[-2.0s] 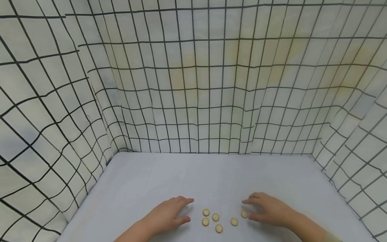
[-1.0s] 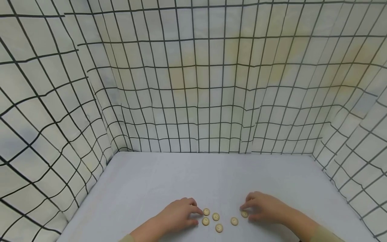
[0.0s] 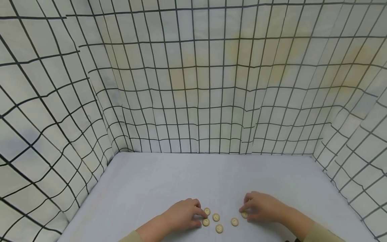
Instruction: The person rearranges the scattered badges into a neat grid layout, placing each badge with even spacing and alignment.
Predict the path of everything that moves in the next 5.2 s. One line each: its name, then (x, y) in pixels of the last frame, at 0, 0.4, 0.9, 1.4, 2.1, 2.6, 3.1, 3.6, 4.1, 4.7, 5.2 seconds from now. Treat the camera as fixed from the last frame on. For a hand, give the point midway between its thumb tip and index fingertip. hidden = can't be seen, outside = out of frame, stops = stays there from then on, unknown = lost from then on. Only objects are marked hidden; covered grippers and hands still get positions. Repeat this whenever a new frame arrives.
round cream badge: (245, 215) (245, 215) (245, 215) (245, 215) (245, 213) (244, 208) (241, 202) (236, 194) (229, 186) (220, 179) (213, 174)
right hand: (235, 215) (235, 215) (236, 214) (236, 215) (236, 213) (234, 209) (231, 203) (227, 195) (220, 187) (211, 179) (205, 174)

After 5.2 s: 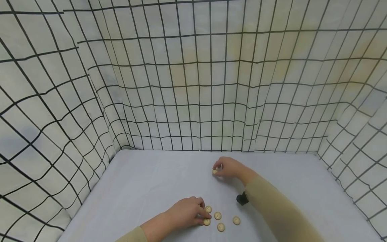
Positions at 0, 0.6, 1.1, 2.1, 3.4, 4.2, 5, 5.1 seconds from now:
round cream badge: (215, 172) (209, 169) stops
right hand: (207, 172) (201, 169) (200, 168) (200, 168) (208, 170) (217, 190) (228, 212) (228, 213)

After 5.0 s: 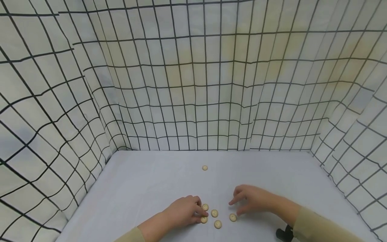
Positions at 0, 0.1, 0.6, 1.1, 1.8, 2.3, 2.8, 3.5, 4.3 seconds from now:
round cream badge: (233, 217) (233, 217) (233, 217) (233, 217) (232, 218) (233, 218) (233, 213) (231, 200) (226, 184)
right hand: (225, 209) (225, 210) (225, 214) (224, 217) (224, 216) (224, 216) (224, 213) (223, 201) (218, 184)

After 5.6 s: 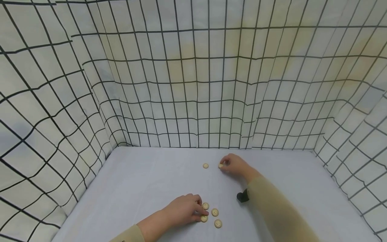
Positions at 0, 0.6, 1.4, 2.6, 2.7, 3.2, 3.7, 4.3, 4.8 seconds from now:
right hand: (213, 166) (213, 166) (214, 165) (211, 179) (212, 183) (212, 204) (212, 216) (210, 220) (209, 222)

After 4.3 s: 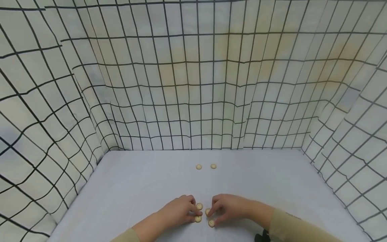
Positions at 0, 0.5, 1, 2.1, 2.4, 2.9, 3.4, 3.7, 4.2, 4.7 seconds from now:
round cream badge: (212, 223) (212, 223) (212, 223) (211, 223) (212, 223) (213, 220) (215, 207) (219, 197) (228, 183) (229, 175)
right hand: (204, 220) (203, 222) (203, 222) (203, 222) (203, 222) (204, 220) (207, 207) (211, 198) (219, 183) (221, 175)

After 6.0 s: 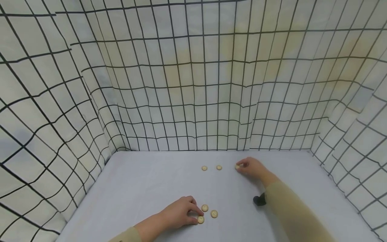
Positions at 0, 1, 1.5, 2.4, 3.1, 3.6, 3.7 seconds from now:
right hand: (229, 167) (228, 167) (229, 166) (228, 173) (216, 190) (208, 208) (207, 210)

